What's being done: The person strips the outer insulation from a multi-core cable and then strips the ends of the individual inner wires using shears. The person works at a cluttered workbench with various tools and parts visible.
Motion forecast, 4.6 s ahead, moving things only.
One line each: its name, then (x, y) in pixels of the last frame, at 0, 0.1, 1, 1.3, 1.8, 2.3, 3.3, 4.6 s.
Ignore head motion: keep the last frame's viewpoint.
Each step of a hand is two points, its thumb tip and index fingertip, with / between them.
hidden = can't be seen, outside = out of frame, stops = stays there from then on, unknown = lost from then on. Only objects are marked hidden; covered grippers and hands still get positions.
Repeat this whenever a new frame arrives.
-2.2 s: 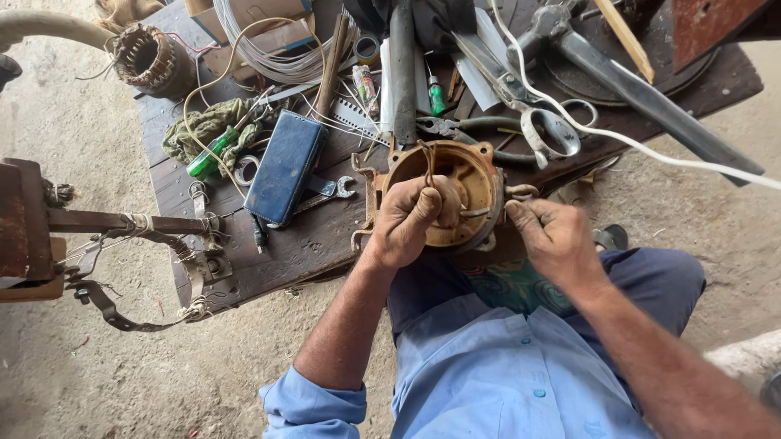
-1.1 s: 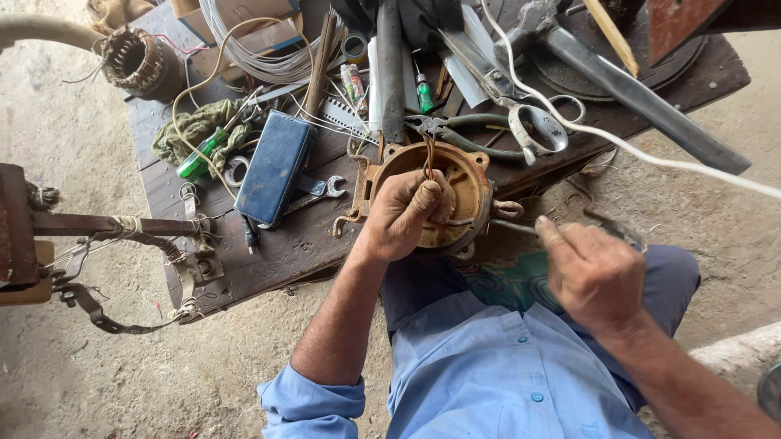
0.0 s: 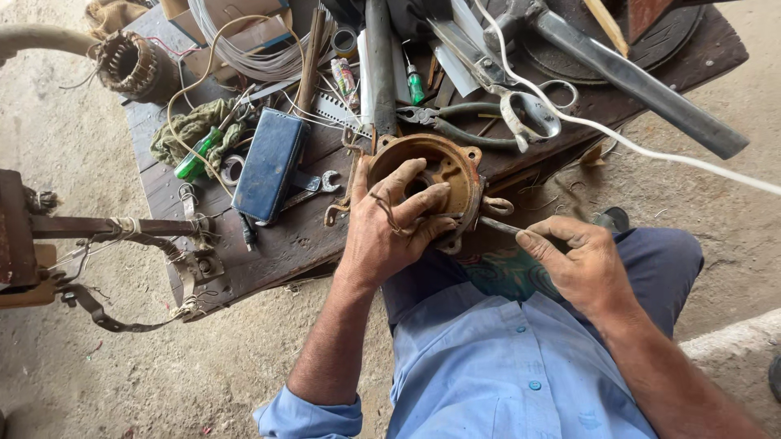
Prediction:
rusty round motor housing: (427, 191) (425, 197) (413, 196) (417, 199) (415, 201) (414, 193) (396, 188) (395, 190)
grey multi-core cable: (491, 223) (486, 230) (477, 232) (480, 230) (440, 221) (439, 214) (422, 210) (410, 212)
left hand: (454, 222)/(447, 185) (449, 234)/(444, 191) (435, 211)/(422, 197) (451, 240)/(432, 198) (407, 227)/(376, 224) (401, 217)/(374, 223) (391, 225)/(364, 217) (367, 224)/(354, 214)
right hand: (525, 239)/(526, 239) (514, 246)/(519, 244) (498, 247)/(503, 246) (500, 240)/(505, 244) (477, 240)/(488, 234) (532, 262)/(530, 243) (484, 239)/(498, 228) (519, 233)/(516, 220)

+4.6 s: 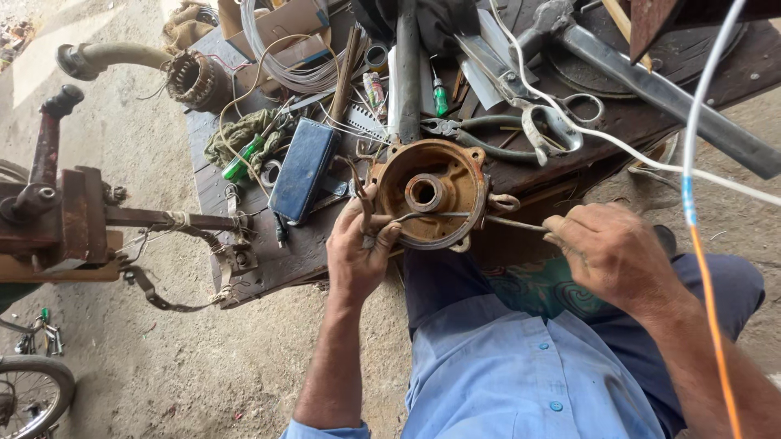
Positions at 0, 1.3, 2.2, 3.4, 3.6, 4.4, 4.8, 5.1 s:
grey multi-core cable: (439, 215) (427, 217) (434, 225) (398, 216) (396, 214) (386, 210) (382, 208) (380, 207)
left hand: (398, 225)/(386, 215) (380, 216)/(357, 219) (370, 212)/(364, 210) (365, 202)/(350, 199) (364, 204)/(337, 189) (395, 211)/(331, 168) stops
right hand: (550, 240)/(547, 227) (550, 241)/(547, 229) (597, 282)/(595, 263) (564, 295)/(557, 290) (528, 287)/(525, 290) (519, 281)/(516, 289) (494, 272)/(492, 281) (497, 248)/(504, 252)

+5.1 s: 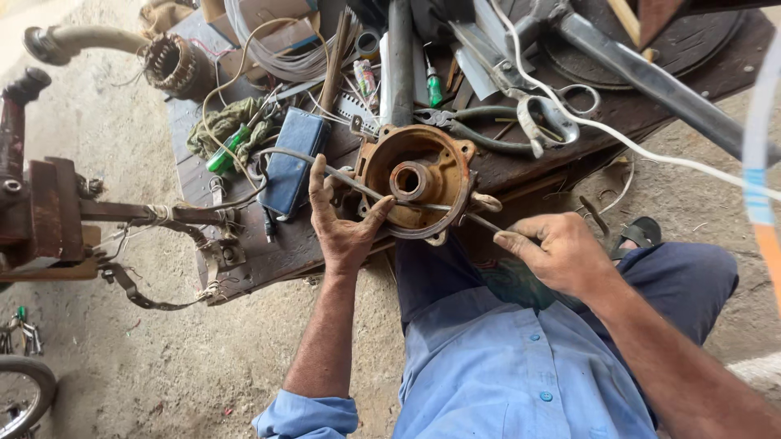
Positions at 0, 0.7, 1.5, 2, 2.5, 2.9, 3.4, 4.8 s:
rusty round motor housing: (414, 182) (418, 171) (408, 177) (408, 177) (512, 197) (599, 154) (521, 128) outside
grey multi-core cable: (388, 199) (359, 193) (329, 238) (341, 237) (305, 352) stops
white electrical cord: (625, 141) (625, 141) (625, 141) (625, 141) (625, 141) (625, 141) (550, 117) (571, 186)
left hand: (395, 204)/(319, 159) (393, 188)/(348, 129) (370, 239)/(359, 228) (328, 241)/(324, 227) (371, 172)/(370, 157) (609, 120)/outside (456, 133)/(449, 119) (371, 143)/(354, 133)
right hand: (498, 239)/(504, 242) (484, 218)/(483, 214) (485, 225)/(503, 216) (422, 210)/(419, 206) (550, 235)/(544, 205) (649, 188)/(636, 171) (583, 159)/(576, 128) outside

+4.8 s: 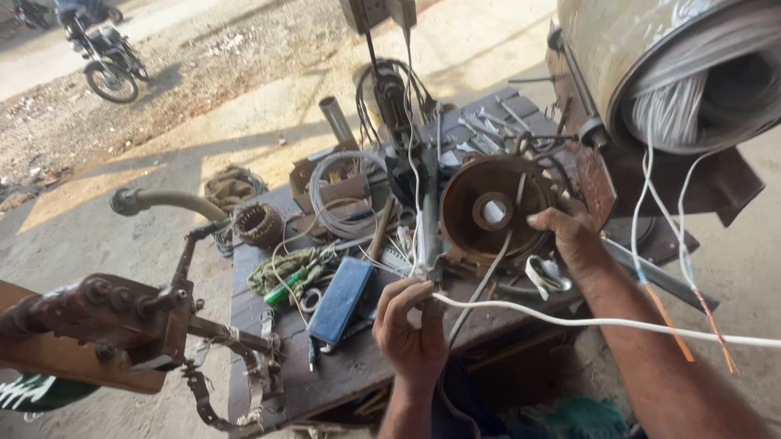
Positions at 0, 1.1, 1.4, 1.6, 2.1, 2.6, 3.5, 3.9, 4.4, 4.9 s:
rusty round motor housing: (498, 210) (536, 244) stops
grey multi-core cable: (482, 287) (535, 314) (528, 333) (522, 342) (508, 330) (503, 323) (538, 342) (562, 396) (513, 348) (492, 355)
white electrical cord: (586, 322) (619, 350) stops
left hand: (439, 293)/(429, 285) (548, 360)/(552, 351) (530, 365)/(548, 367) (519, 367)/(532, 379) (502, 343)/(518, 351) (503, 338)/(515, 344) (546, 361)/(543, 364) (560, 305)/(513, 271) (540, 385)/(547, 377) (512, 383)/(524, 373)
right hand: (539, 216)/(527, 201) (587, 401)/(602, 375) (600, 418)/(589, 408) (597, 436)/(584, 427) outside outside/(602, 420) outside outside/(601, 432) outside/(581, 428) outside

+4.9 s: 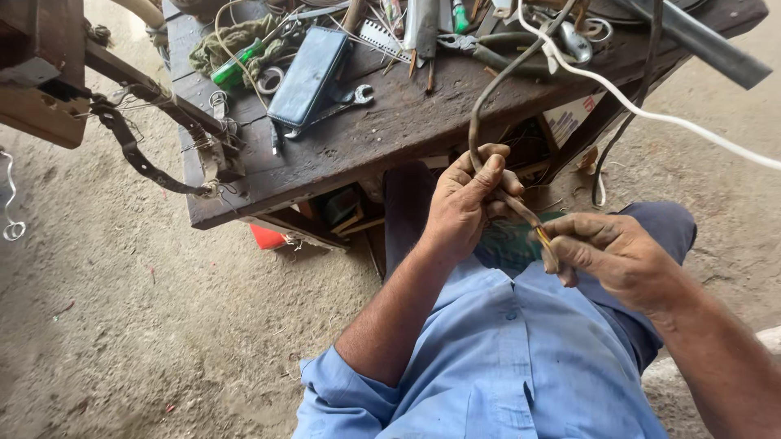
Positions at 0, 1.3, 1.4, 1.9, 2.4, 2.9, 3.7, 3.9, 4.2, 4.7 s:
grey multi-core cable: (473, 132) (504, 149) (507, 147) (500, 147) (504, 139) (505, 134) (507, 149) (516, 157) (535, 156) (555, 210)
left hand: (491, 158)/(506, 152) (515, 260)/(521, 240) (517, 258)/(520, 240) (509, 239)/(513, 227) (527, 251)/(524, 240) (476, 246)/(505, 252) (502, 330)/(518, 337) (494, 322)/(532, 326) (498, 297)/(513, 324) (517, 402)/(528, 403)
right hand: (563, 246)/(541, 239) (529, 258)/(528, 238) (525, 260)/(523, 242) (545, 236)/(550, 232) (575, 221)/(571, 219) (585, 254)/(570, 268) (581, 342)/(552, 304) (593, 327)/(575, 321) (618, 328)/(597, 349) (598, 438)/(592, 422)

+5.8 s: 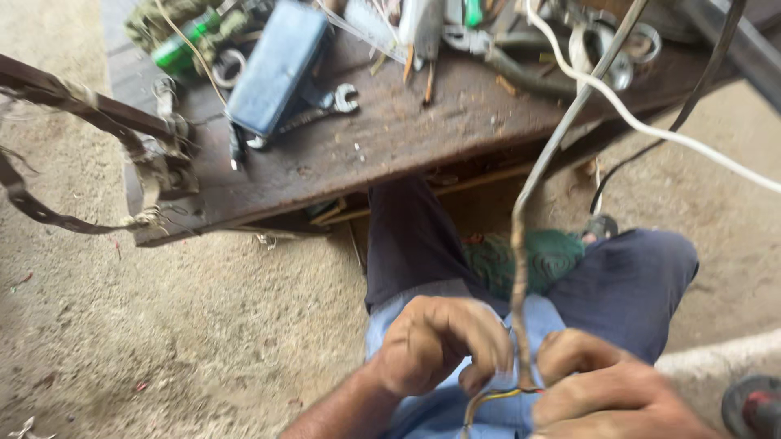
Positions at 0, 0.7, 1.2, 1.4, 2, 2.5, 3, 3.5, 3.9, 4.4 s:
grey multi-core cable: (519, 219) (503, 178) (514, 173) (506, 173) (486, 148) (521, 170) (499, 155) (504, 153) (537, 175) (539, 177)
large metal shears: (623, 77) (623, 77) (603, 37) (598, 63) (692, 139) (655, 123) (658, 139) (637, 259) (647, 337) (647, 345)
left hand: (443, 333)/(487, 348) (500, 295)/(501, 272) (513, 299)/(519, 276) (507, 292)/(511, 271) (515, 261)/(520, 248) (530, 299)/(536, 278) (529, 263)/(536, 259) (536, 269)/(545, 261) (583, 313)/(588, 307) (596, 313)/(599, 306)
right hand: outside (584, 104)/(648, 55) (576, 94)/(642, 15) (576, 108)/(623, 67) (671, 175)/(696, 155) (644, 192)/(698, 173) (644, 202)/(682, 183) (605, 302)/(616, 304) (602, 391)/(673, 346) (594, 409)/(673, 366)

